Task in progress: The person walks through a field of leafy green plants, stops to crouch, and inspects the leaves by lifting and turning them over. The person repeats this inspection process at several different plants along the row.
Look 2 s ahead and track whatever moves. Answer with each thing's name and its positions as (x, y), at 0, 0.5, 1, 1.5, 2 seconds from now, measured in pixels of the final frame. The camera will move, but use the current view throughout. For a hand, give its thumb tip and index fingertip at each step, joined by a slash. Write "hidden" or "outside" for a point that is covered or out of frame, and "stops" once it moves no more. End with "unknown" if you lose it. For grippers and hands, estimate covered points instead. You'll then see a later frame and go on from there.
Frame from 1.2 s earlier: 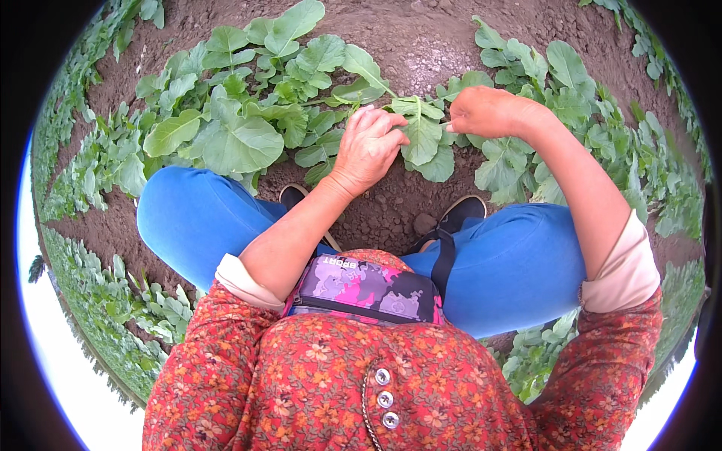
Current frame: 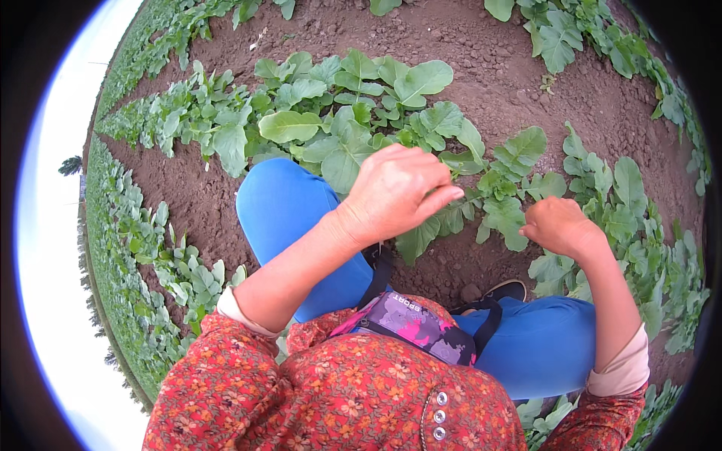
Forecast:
large broad green leaf: (342, 156) (342, 156) (308, 95) (305, 93) hidden
left hand: (454, 196)/(435, 189) (371, 202)/(406, 153) (297, 82)/(288, 80) (288, 80)/(282, 83) (393, 172)/(413, 136)
right hand: (525, 231)/(540, 232) (510, 238)/(529, 234) (516, 234)/(532, 232) stops

